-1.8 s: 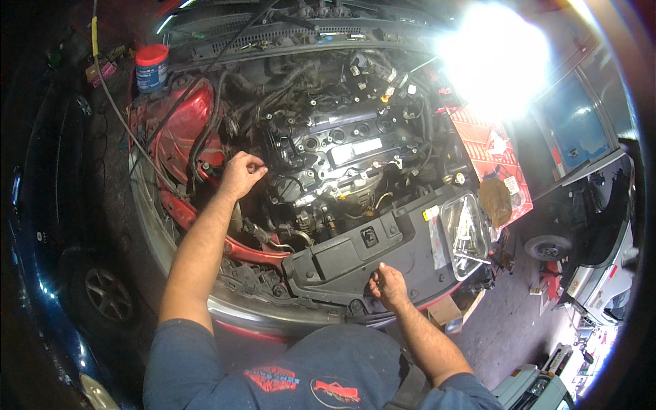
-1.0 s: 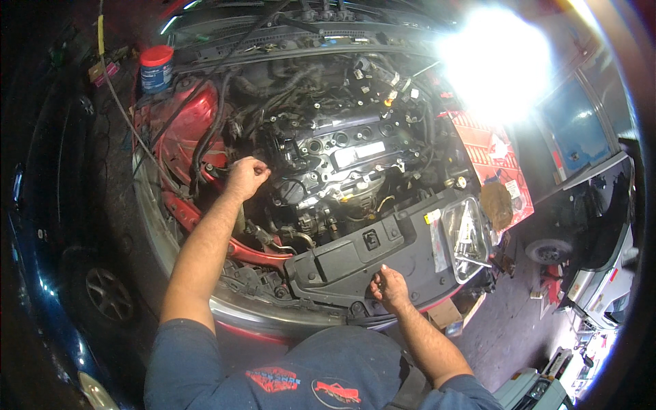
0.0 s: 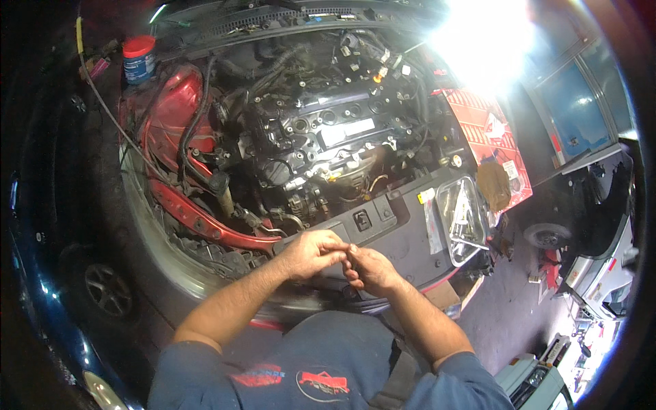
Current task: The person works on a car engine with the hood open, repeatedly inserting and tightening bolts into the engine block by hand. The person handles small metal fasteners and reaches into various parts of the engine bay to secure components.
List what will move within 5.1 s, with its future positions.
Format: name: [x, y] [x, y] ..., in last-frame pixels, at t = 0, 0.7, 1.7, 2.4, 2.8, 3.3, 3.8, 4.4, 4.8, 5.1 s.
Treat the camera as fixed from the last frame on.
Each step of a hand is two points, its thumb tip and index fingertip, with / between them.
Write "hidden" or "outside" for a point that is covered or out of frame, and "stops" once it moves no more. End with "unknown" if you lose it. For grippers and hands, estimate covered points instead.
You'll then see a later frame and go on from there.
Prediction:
handful of small bolts: [352, 266] hidden hidden hidden hidden hidden [339, 273] hidden hidden hidden
small silver bolt: [347, 251] [244, 105] [256, 106] [256, 104] [256, 105] [255, 105] [258, 99] stops
left hand: [345, 257]/[347, 252] [242, 107]/[241, 101] [250, 110]/[249, 105] [252, 109]/[250, 98] [250, 109]/[244, 93] [245, 114]/[242, 95] [336, 249]/[342, 232] [312, 254]/[314, 252] [317, 309]/[326, 302] [307, 314]/[323, 307]
right hand: [352, 243]/[346, 262] [356, 256]/[355, 271] [357, 258]/[357, 272] [357, 256]/[357, 272] [357, 256]/[356, 271] [357, 255]/[356, 271] [346, 266]/[337, 273] [343, 278]/[339, 277] [347, 272]/[343, 274] [367, 256]/[362, 258]

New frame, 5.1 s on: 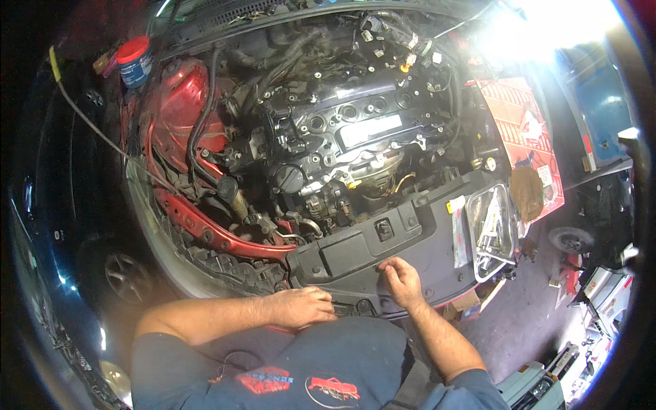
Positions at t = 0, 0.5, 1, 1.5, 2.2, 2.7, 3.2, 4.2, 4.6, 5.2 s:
small silver bolt: hidden hidden hidden hidden hidden hidden hidden hidden [372, 283] [364, 204]
left hand: [319, 324]/[336, 318] [298, 331]/[312, 321] [284, 198]/[286, 191] [277, 93]/[278, 85] [275, 94]/[276, 84] [277, 94]/[277, 80] [281, 96]/[279, 79] [248, 85]/[245, 75] [376, 293]/[378, 276] [360, 201]/[356, 196]
right hand: [386, 267]/[381, 267] [387, 269]/[382, 271] [387, 268]/[382, 269] [386, 270]/[381, 270] [387, 270]/[382, 270] [389, 271]/[384, 270] [389, 270]/[384, 271] [389, 269]/[382, 269] [369, 283]/[360, 273] [401, 281]/[395, 269]

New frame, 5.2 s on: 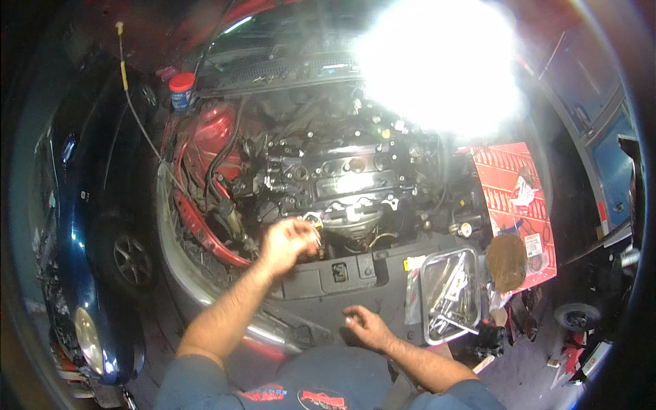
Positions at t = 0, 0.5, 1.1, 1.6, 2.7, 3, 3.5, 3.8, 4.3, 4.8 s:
small silver bolt: [318, 242] [297, 139] [302, 138] [305, 138] [304, 140] [303, 137] [305, 138] [305, 138] [305, 139] [313, 138]
left hand: [314, 239]/[314, 234] [301, 133]/[298, 130] [304, 136]/[303, 134] [307, 136]/[308, 133] [304, 141]/[310, 135] [303, 137]/[308, 134] [302, 139]/[311, 131] [302, 139]/[311, 128] [302, 139]/[312, 129] [310, 136]/[317, 128]
right hand: [347, 322]/[348, 311] [345, 330]/[344, 325] [346, 331]/[344, 327] [347, 331]/[346, 327] [347, 333]/[345, 329] [346, 332]/[345, 328] [347, 331]/[346, 327] [348, 330]/[346, 326] [348, 330]/[347, 327] [370, 320]/[366, 320]

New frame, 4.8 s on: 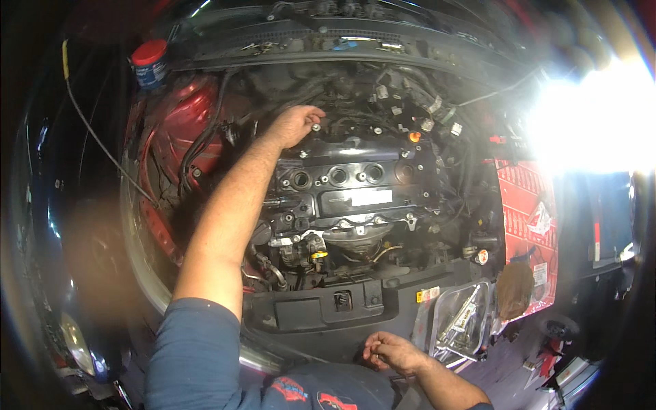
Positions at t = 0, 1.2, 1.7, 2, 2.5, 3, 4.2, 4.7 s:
handful of small bolts: [376, 354] [342, 336] [360, 319] [365, 333] [365, 330] hidden hidden hidden
small silver bolt: hidden hidden [399, 122] [384, 130] hidden hidden hidden hidden
left hand: [314, 125]/[323, 115] [347, 310]/[367, 322] [360, 325]/[369, 322] [361, 338]/[371, 336] [362, 336]/[371, 333] unknown
right hand: [372, 349]/[368, 347] [346, 342]/[346, 333] [404, 129]/[404, 124] [385, 131]/[384, 125] [381, 124]/[390, 121] [386, 132]/[392, 123] [393, 127]/[396, 127] [390, 134]/[390, 133]

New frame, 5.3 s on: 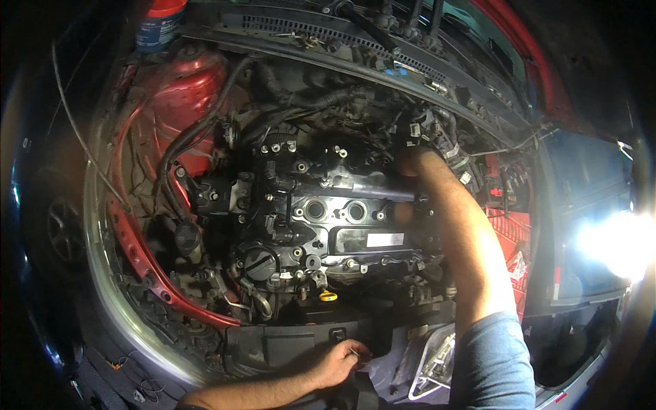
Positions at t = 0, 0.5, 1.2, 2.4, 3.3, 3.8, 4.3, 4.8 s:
handful of small bolts: [355, 353] [356, 337] [328, 319] hidden hidden hidden hidden hidden
small silver bolt: hidden hidden [333, 305] hidden [381, 141] hidden hidden hidden
left hand: [361, 355]/[366, 351] [354, 326]/[359, 342] [314, 296]/[335, 312] [373, 337]/[371, 347] stops
right hand: [399, 163]/[402, 166] [402, 169]/[403, 165] [352, 289]/[342, 278] [383, 148]/[389, 146] [380, 150]/[384, 145] [393, 149]/[387, 145] [380, 152]/[383, 148] [380, 154]/[386, 148]

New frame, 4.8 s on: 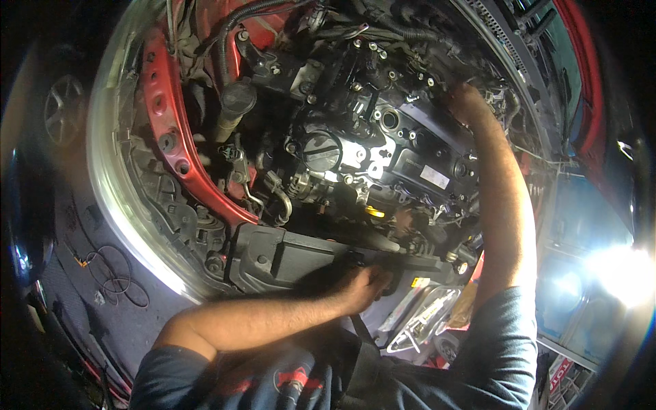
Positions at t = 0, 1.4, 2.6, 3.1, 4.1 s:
small silver bolt: hidden hidden [452, 245] [495, 150] [472, 138]
left hand: [389, 277]/[381, 287] [385, 271]/[387, 275] [441, 235]/[427, 247] [468, 139]/[460, 124] [468, 143]/[460, 125]
right hand: [445, 102]/[451, 100] [443, 98]/[450, 98] [453, 256]/[451, 242] [493, 155]/[495, 149] [478, 144]/[471, 137]

